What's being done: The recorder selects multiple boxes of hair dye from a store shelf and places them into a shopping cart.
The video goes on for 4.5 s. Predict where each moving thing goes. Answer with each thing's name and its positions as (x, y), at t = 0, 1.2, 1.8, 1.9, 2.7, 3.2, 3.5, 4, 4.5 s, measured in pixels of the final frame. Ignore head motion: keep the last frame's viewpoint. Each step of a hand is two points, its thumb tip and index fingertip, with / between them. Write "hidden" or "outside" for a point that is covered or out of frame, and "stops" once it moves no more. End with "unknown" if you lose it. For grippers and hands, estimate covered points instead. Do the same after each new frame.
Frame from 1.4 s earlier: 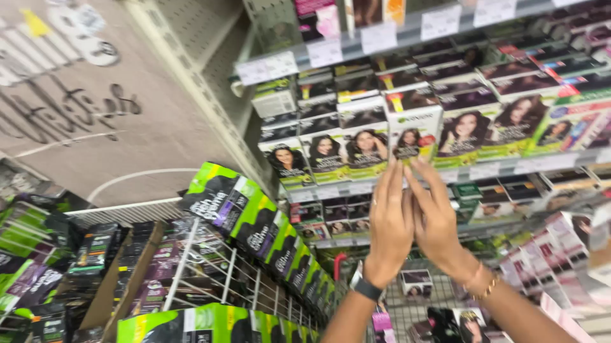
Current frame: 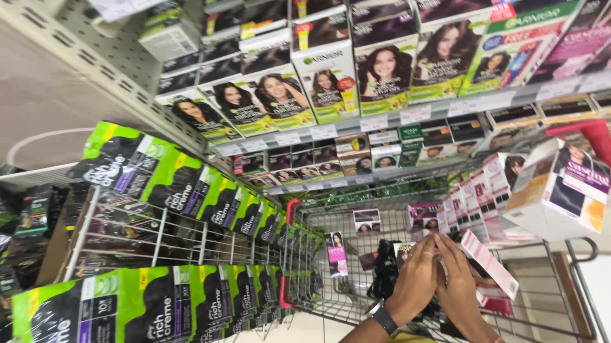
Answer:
white and orange Casting 200 hair dye box: (563, 188) (563, 188) (563, 188) (563, 188) (563, 188) (563, 186) (554, 201) (569, 227) outside
left hand: (437, 256)/(432, 235) (452, 266)/(447, 239) (452, 266)/(443, 241) (451, 269)/(443, 242) (508, 223)/(488, 193) (527, 207)/(512, 186) (473, 220)/(493, 211) (529, 277)/(504, 212) (604, 294)/(577, 193)
right hand: (436, 263)/(437, 237) (455, 271)/(453, 243) (453, 273)/(449, 244) (454, 272)/(448, 243) (545, 255)/(586, 241) (578, 246)/(597, 216) (547, 261)/(584, 223) (568, 292)/(589, 240) (578, 294)/outside

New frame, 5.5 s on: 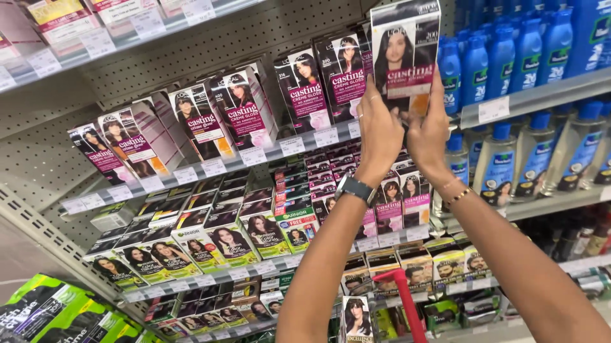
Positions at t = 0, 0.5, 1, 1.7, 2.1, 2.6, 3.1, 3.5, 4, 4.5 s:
white and orange Casting 200 hair dye box: (406, 57) (399, 49) (394, 55) (384, 95) hidden hidden hidden hidden hidden hidden
left hand: (396, 110)/(367, 76) (397, 105)/(370, 65) (393, 103)/(380, 82) (406, 205)/(398, 174) outside/(337, 339) outside outside outside outside outside
right hand: (413, 112)/(435, 64) (409, 96)/(425, 50) (408, 98)/(419, 64) (406, 195)/(404, 171) outside/(338, 334) outside outside outside outside outside

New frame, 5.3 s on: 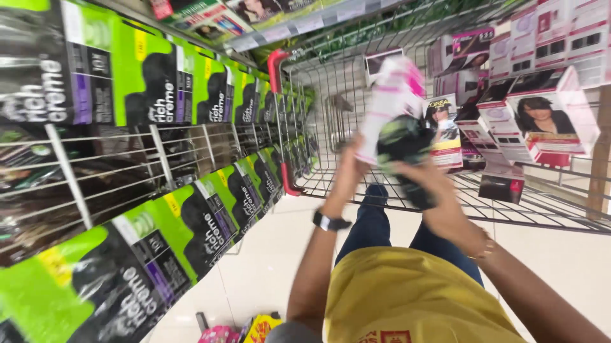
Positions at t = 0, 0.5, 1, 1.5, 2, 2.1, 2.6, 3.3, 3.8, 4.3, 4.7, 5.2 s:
magenta Casting 200 hair dye box: (390, 107) (419, 129) (437, 113) (427, 106) (420, 105) (416, 105) (417, 116) (378, 158) (374, 156) (364, 126) (355, 126) (369, 142)
black floral cloth: (406, 152) (469, 86) (496, 126) (477, 186) (477, 203) (474, 203) (453, 193) (443, 149) (443, 149) (443, 149) (443, 149) (438, 139)
left hand: (356, 140)/(370, 129) (385, 162)/(397, 138) (387, 158)/(416, 140) (393, 170)/(400, 125) (403, 177)/(393, 124) (412, 182)/(387, 125) (447, 187)/(397, 135) (414, 213)/(368, 174) (396, 199)/(371, 173) (359, 137)/(344, 112) (356, 132)/(338, 117) (372, 140)/(358, 128)
right hand: (411, 203)/(398, 167) (471, 108)/(463, 58) (480, 146)/(524, 104) (434, 205)/(480, 184) (445, 209)/(487, 201) (443, 219)/(484, 192) (431, 224)/(464, 162) (397, 227)/(401, 180) (388, 216)/(399, 164) (364, 143)/(377, 109) (360, 148)/(374, 115) (431, 169)/(447, 141)

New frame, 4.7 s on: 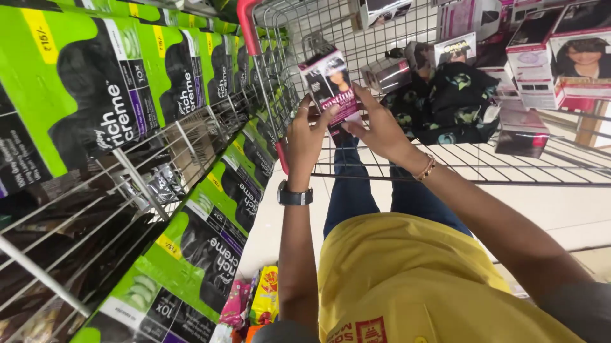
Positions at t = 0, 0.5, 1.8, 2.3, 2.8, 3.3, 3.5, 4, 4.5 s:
magenta Casting 200 hair dye box: (331, 91) (353, 104) (320, 63) (240, 15) hidden hidden hidden hidden hidden
black floral cloth: (449, 105) (427, 99) (316, 98) stops
left hand: (336, 109)/(313, 93) (355, 114)/(337, 101) (324, 117)/(276, 68) (261, 120)/(161, 54) unknown
right hand: (344, 126)/(353, 84) (422, 129)/(436, 97) (347, 124)/(342, 57) (307, 110)/(300, 15) unknown

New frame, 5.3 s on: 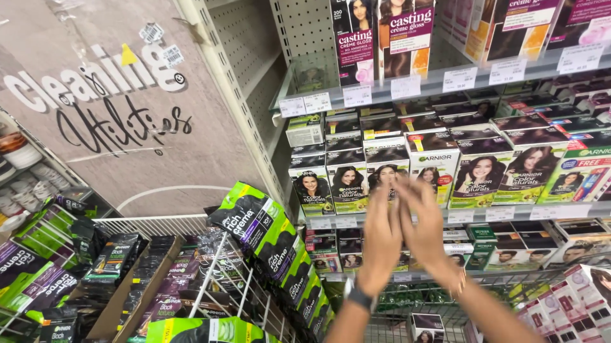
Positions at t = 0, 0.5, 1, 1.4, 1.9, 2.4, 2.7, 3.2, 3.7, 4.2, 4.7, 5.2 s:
burgundy Casting 316 hair dye box: (427, 329) (427, 329) (427, 329) (427, 329) (427, 329) (427, 329) (427, 329) (427, 329) (427, 329) (429, 298) outside outside
black floral cloth: outside outside outside outside outside outside outside outside outside outside (461, 334) outside

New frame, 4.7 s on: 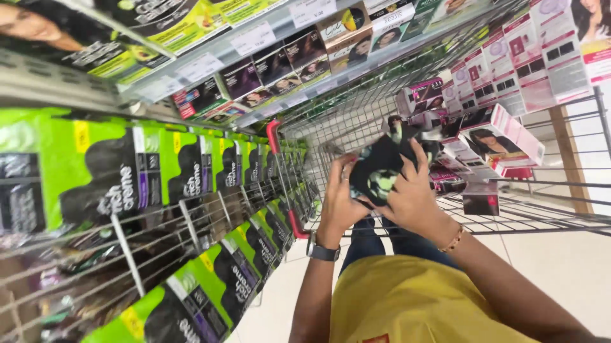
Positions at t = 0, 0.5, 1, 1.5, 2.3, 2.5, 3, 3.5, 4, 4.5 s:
burgundy Casting 316 hair dye box: (361, 186) (383, 208) (371, 183) (342, 201) (345, 193) (351, 188) (354, 191) (357, 194) (340, 168) (360, 177)
black floral cloth: (390, 164) (414, 239) (411, 252) (395, 296) stops
left hand: (382, 199)/(362, 155) (368, 257)/(343, 207) (390, 236)/(362, 188) (374, 244)/(327, 183) (373, 253)/(340, 204) (381, 262)/(347, 201) (381, 269)/(341, 200) (386, 275)/(344, 204) (336, 206)/(341, 179) (337, 209)/(345, 177)
right hand: (369, 202)/(376, 183) (426, 162)/(413, 156) (414, 184)/(408, 177) (390, 254)/(390, 187) (381, 259)/(395, 172) (388, 255)/(399, 171) (402, 256)/(398, 173) (401, 254)/(403, 176) (375, 263)/(404, 202) (378, 265)/(430, 192)

